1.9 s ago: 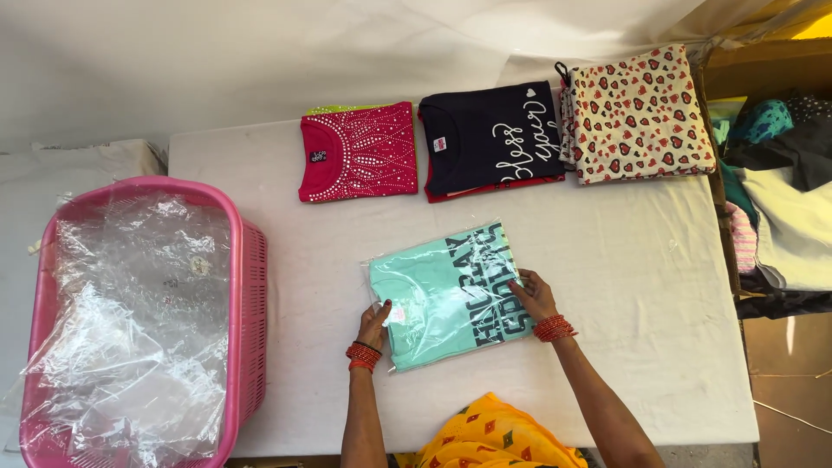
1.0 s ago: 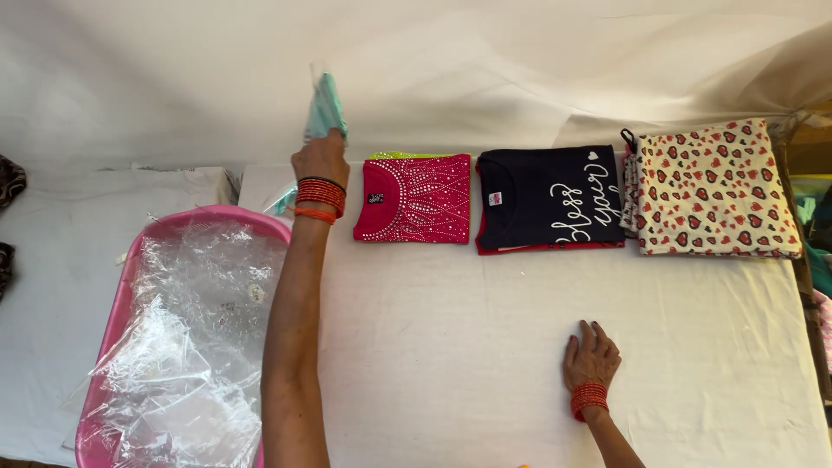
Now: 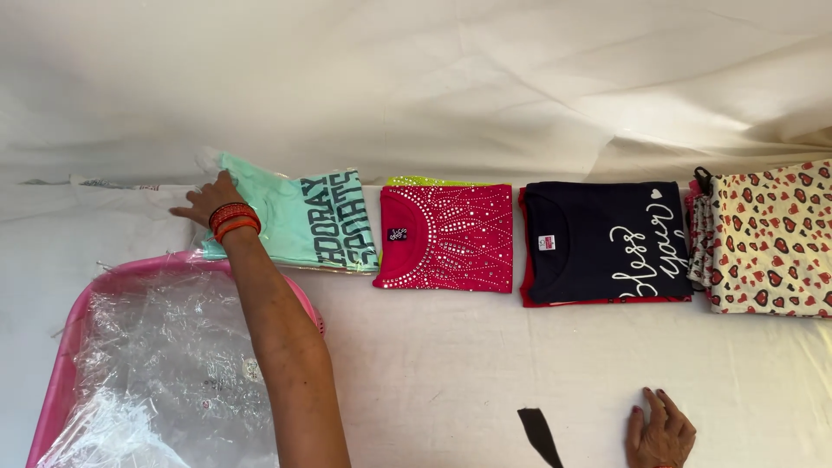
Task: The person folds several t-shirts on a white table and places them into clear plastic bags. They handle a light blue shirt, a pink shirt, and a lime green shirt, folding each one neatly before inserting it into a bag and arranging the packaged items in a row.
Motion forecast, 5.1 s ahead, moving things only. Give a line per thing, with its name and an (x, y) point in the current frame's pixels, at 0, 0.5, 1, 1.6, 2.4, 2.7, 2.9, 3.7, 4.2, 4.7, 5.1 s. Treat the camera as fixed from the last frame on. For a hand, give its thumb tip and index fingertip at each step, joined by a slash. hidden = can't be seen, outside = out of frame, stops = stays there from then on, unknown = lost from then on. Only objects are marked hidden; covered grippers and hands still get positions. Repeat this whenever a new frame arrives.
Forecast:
bagged light blue t-shirt: (294, 218) (298, 224) (307, 225) (336, 217) stops
clear plastic bag: hidden hidden hidden hidden hidden hidden (197, 456) outside (512, 442) (517, 447) outside
left hand: (244, 205)/(233, 187) (287, 210)/(242, 201) (385, 223)/(369, 203) (420, 247)/(392, 231) outside outside outside outside outside outside/(551, 461) outside
right hand: (637, 411)/(651, 391) (640, 408)/(653, 387) (637, 408)/(651, 388) (633, 397)/(645, 378) (634, 448)/(647, 413) outside outside (692, 380)/(687, 367) (688, 266)/(698, 263) (655, 276)/(665, 269) (524, 271)/(554, 253)

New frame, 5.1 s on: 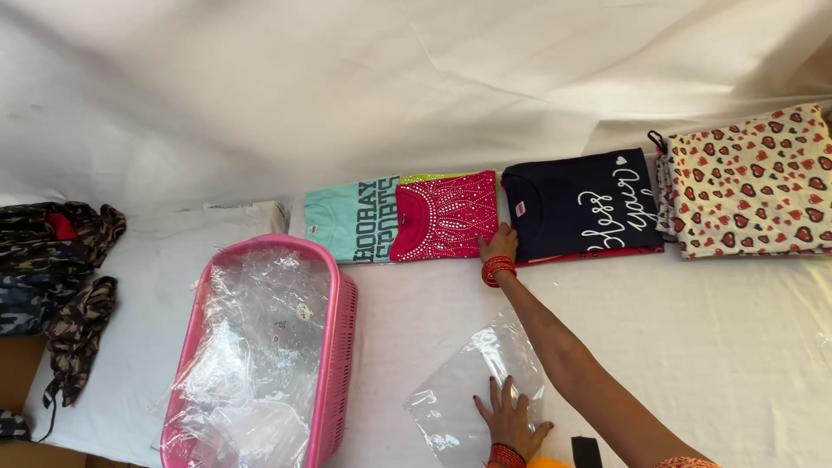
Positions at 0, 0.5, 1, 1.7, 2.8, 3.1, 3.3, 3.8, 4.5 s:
pink sequined t-shirt: (445, 217) (447, 217) (470, 245) (647, 390) (646, 402) (639, 399) (630, 393) (630, 374) (646, 383)
clear plastic bag: (476, 394) (478, 401) (460, 407) (467, 429) (457, 428) (457, 428) (457, 428) (457, 428) (441, 427)
left hand: (550, 428)/(525, 403) (544, 444)/(527, 419) (517, 407)/(505, 386) outside/(518, 429) (600, 386)/(622, 387) (618, 427)/(601, 405) (633, 451)/(593, 413) (643, 446)/(635, 425) (522, 450)/(524, 442)
right hand: (478, 238)/(505, 222) (478, 227)/(493, 218) (500, 261)/(508, 244) (725, 457)/(734, 433) (608, 403)/(629, 367) (703, 414)/(753, 402) (682, 428)/(724, 418) (673, 446)/(673, 414) (685, 460)/(679, 434)

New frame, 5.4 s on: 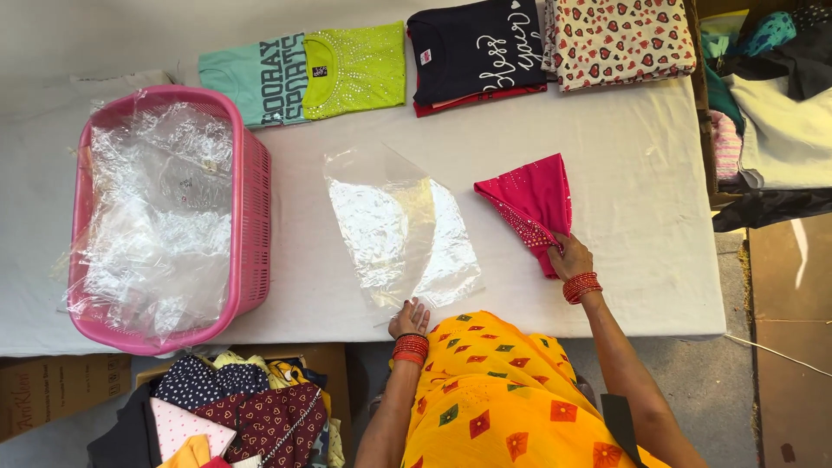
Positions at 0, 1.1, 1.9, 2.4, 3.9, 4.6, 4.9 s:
pink sequined t-shirt: (532, 208) (528, 208) (545, 202) (450, 247) (471, 252) (487, 245) (452, 253)
clear plastic bag: (402, 234) (415, 217) (403, 231) (414, 220) (398, 230) (424, 221) (435, 227)
left hand: (412, 298)/(408, 301) (456, 286)/(442, 253) (448, 267)/(454, 253) (453, 272)/(458, 263) (442, 249)/(458, 230) (457, 258)/(483, 219) (479, 270)/(499, 228)
right hand: (550, 247)/(551, 233) (548, 249)/(548, 235) (556, 244)/(551, 223) (504, 270)/(486, 254) (519, 273)/(500, 266) (525, 263)/(512, 253) (505, 281)/(490, 268)

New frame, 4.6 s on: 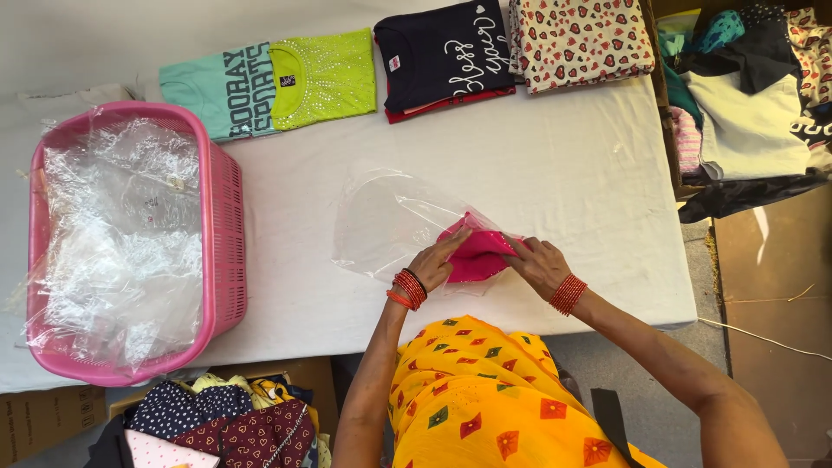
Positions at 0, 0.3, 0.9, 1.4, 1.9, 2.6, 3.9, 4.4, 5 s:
pink sequined t-shirt: (473, 250) (438, 259) (406, 235) (428, 244) (430, 247) (434, 262) (433, 238) (429, 228) (428, 225)
clear plastic bag: (410, 229) (420, 234) (444, 239) (442, 243) (447, 243) (451, 250) (450, 240) (450, 231) (447, 233)
left hand: (444, 265)/(469, 224) (467, 275)/(485, 232) (492, 292)/(509, 250) (487, 297)/(510, 263) (496, 304)/(512, 267) (505, 294)/(516, 260) (515, 305)/(532, 266) (418, 235)/(399, 208) (450, 259)/(424, 227)
right hand: (512, 266)/(499, 257) (493, 285)/(477, 273) (445, 267)/(433, 241) (476, 249)/(470, 235) (462, 267)/(457, 232) (437, 231)/(454, 229) (414, 266)/(401, 242) (434, 264)/(418, 238) (518, 220)/(525, 193)

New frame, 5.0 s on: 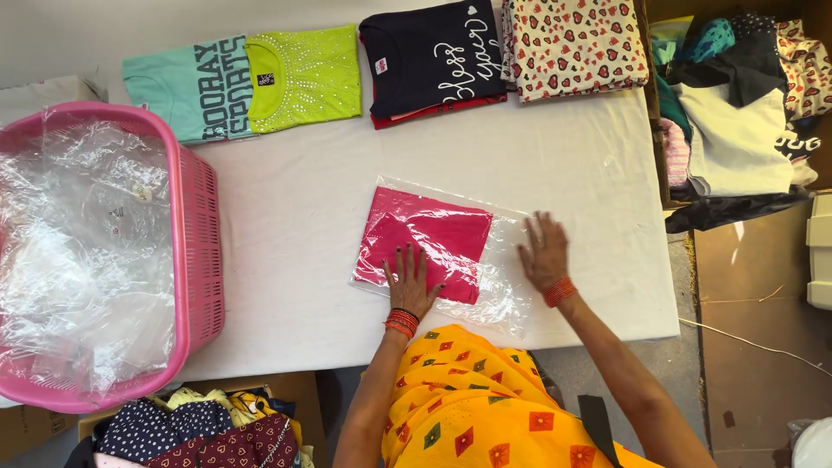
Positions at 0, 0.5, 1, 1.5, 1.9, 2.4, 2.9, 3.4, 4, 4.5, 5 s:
pink sequined t-shirt: (424, 243) (424, 244) (439, 218) (473, 195) (471, 195) (470, 205) (473, 205) (476, 203) (489, 239) (463, 273) (405, 268)
clear plastic bag: (443, 252) (446, 255) (455, 235) (480, 215) (480, 215) (471, 206) (474, 206) (476, 205) (488, 238) (464, 276) (405, 270)
left hand: (445, 279)/(419, 244) (461, 327)/(453, 286) (457, 304)/(467, 293) (427, 284)/(446, 267) (436, 287)/(438, 277) (428, 273)/(427, 278) (469, 281)/(477, 264) (481, 255)/(485, 233) (442, 231)/(451, 235) (410, 278)/(413, 275) (354, 269)/(357, 263)
right hand: (518, 243)/(527, 217) (526, 236)/(533, 204) (518, 222)/(534, 222) (560, 260)/(549, 246) (552, 257)/(537, 242) (535, 251)/(539, 253) (537, 246)/(547, 245) (544, 241)/(549, 230) (559, 243)/(523, 239) (517, 274)/(513, 261) (403, 174)/(406, 165)

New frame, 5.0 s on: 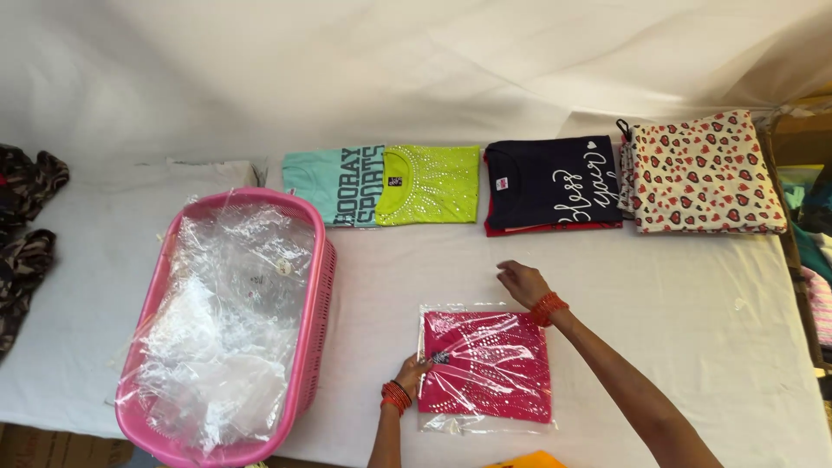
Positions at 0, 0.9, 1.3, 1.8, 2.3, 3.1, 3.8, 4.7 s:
pink sequined t-shirt: (485, 365) (475, 343) (418, 385) (409, 331) (421, 225) (405, 190) (410, 180) (422, 177)
clear plastic bag: (485, 368) (475, 343) (418, 387) (409, 331) (420, 228) (404, 194) (410, 185) (422, 182)
lime green sequined t-shirt: (429, 185) (427, 177) (455, 249) (549, 332) (545, 348) (545, 348) (545, 348) (533, 316)
left hand: (433, 358)/(437, 351) (427, 342)/(432, 336) (379, 375)/(388, 356) (395, 319)/(407, 312) (370, 211)/(374, 204) (367, 193)/(363, 190) (408, 214)/(399, 192) (490, 332)/(466, 320)
right hand: (498, 274)/(500, 264) (450, 195)/(461, 189) (489, 274)/(495, 261) (596, 358)/(618, 339) (480, 259)/(482, 242) (459, 208)/(455, 177) (425, 220)/(441, 190) (584, 342)/(606, 343)

